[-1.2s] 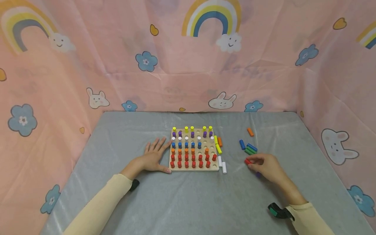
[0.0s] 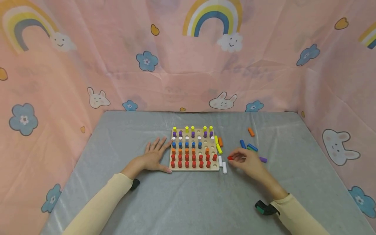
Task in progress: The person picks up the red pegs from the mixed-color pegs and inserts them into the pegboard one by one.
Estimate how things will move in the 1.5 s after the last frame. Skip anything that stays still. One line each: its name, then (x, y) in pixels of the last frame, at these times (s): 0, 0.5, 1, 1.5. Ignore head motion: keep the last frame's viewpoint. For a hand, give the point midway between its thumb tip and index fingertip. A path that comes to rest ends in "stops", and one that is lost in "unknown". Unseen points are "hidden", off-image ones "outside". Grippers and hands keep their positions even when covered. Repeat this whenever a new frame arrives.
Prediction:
red wooden peg: (231, 158) (223, 159) (220, 160) (217, 162)
right hand: (234, 159) (227, 159) (222, 160) (221, 163)

